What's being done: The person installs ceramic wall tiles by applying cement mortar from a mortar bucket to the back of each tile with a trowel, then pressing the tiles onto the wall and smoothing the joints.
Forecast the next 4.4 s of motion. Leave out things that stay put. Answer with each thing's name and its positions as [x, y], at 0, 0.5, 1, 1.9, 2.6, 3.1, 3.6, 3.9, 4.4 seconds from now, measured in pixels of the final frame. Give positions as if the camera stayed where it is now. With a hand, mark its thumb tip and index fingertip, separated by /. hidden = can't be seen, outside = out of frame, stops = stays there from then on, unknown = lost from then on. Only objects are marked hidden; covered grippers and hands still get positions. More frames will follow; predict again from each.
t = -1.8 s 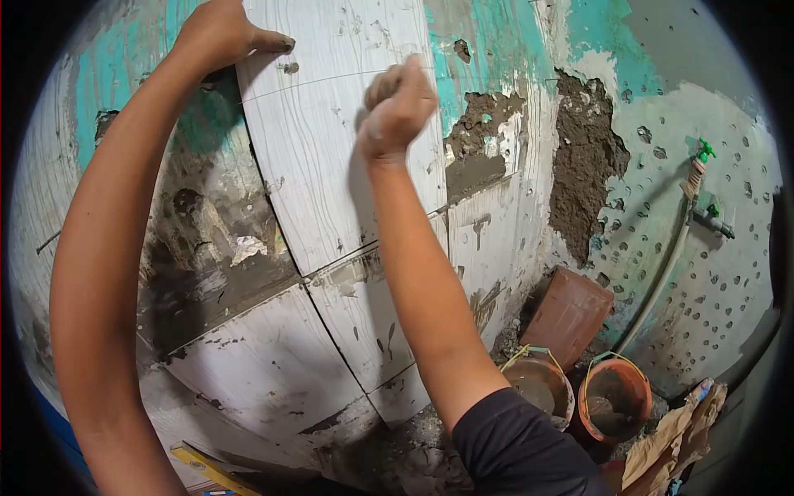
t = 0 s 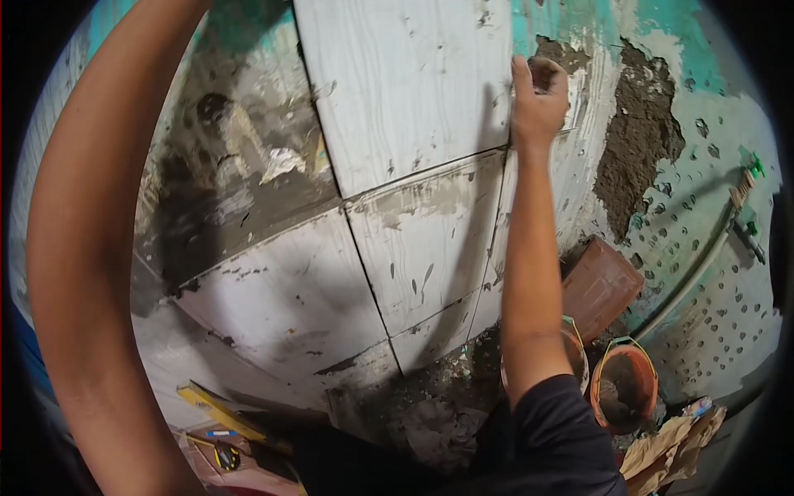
white wood-grain ceramic tile: hidden hidden [412, 28] [401, 15] [390, 15] [392, 16] [403, 15] [393, 10] [394, 12]

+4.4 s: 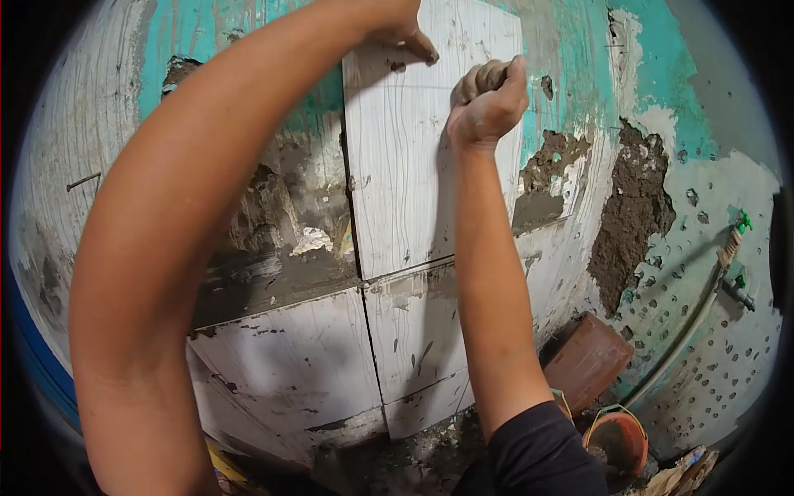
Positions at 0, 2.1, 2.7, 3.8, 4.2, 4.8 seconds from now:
white wood-grain ceramic tile: [428, 117] [441, 128] [436, 124] [439, 135] hidden hidden
right hand: [527, 59]/[503, 92] [580, 134]/[562, 161] [551, 111]/[524, 142] [512, 142]/[521, 146] unknown

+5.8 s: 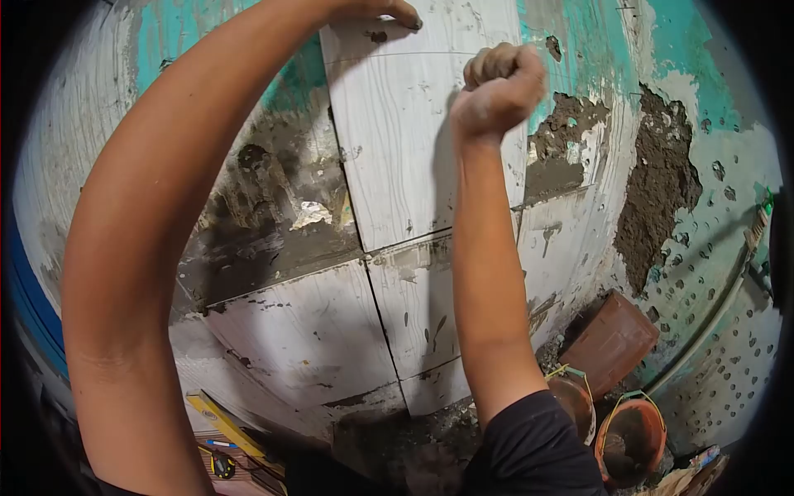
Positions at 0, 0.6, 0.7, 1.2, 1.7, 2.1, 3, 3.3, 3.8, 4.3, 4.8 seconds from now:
white wood-grain ceramic tile: [424, 87] [411, 90] [417, 86] [441, 83] [433, 97] [433, 91] stops
left hand: [415, 26]/outside [416, 28]/outside [414, 25]/outside [416, 20]/outside [378, 21]/outside [350, 161]/[327, 169] [310, 105]/[295, 91] [292, 89]/[279, 77] [339, 121]/[323, 134] [338, 120]/[324, 133] [419, 115]/[427, 45]
right hand: [517, 46]/[497, 82] [476, 33]/[455, 70] [492, 30]/[473, 66] [484, 43]/[477, 74] [510, 138]/[522, 141] [516, 144]/[522, 151] [520, 136]/[519, 146] [520, 136]/[518, 145] [528, 100]/[528, 112] [518, 75]/[526, 69] [589, 29]/[572, 49]

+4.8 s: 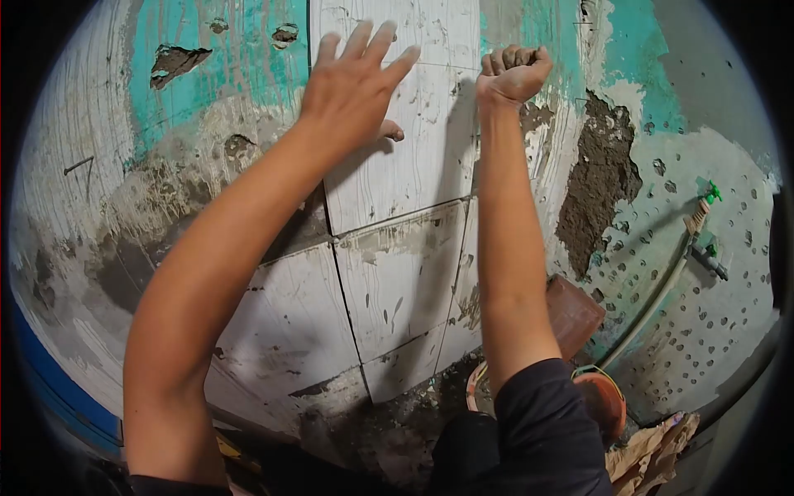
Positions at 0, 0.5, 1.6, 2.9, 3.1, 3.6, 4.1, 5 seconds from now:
white wood-grain ceramic tile: [403, 94] [396, 97] [390, 96] [399, 131] [399, 146] [400, 160] [397, 148] [396, 127]
left hand: [389, 116]/[404, 59] [395, 134]/[400, 42] unknown
right hand: [542, 49]/[523, 65] [505, 47]/[491, 66] [485, 39]/[474, 61] [470, 161]/[475, 160] [468, 167]/[473, 166] [466, 184]/[469, 177] stops

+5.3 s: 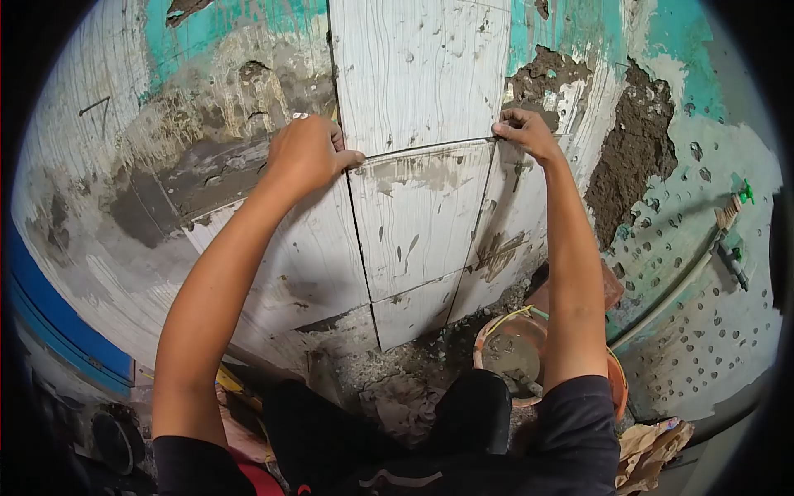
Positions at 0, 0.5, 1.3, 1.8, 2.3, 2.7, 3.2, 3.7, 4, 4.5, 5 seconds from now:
white wood-grain ceramic tile: [422, 50] [423, 25] [422, 22] [422, 27] [420, 21] [422, 18] [419, 12] [420, 12] [422, 9] [423, 16] [423, 24]
left hand: [355, 160]/[329, 156] [353, 157]/[330, 154] [345, 146]/[327, 153] [351, 153]/[326, 154] [362, 134]/[335, 127] [403, 47]/outside [404, 48]/outside unknown
right hand: [493, 127]/[497, 125] [493, 128]/[503, 121] [403, 171]/[423, 147] [436, 166]/[476, 150] [516, 98]/[504, 105] outside/[511, 22] outside outside outside [518, 8]/[522, 19] [501, 68]/[503, 70]

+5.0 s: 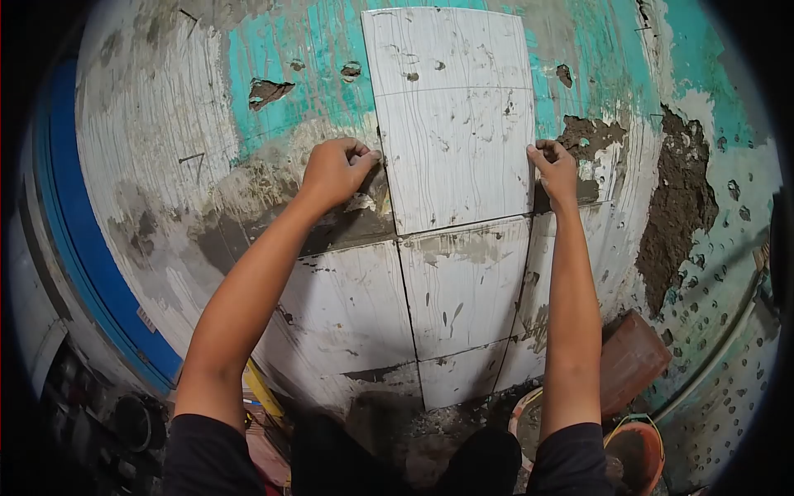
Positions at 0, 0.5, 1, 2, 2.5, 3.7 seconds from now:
left hand: [373, 157]/[362, 161] [388, 153]/[379, 160] [364, 30]/[358, 15] [370, 12]/[358, 14] [377, 14]/[366, 14] [373, 13]/[364, 12]

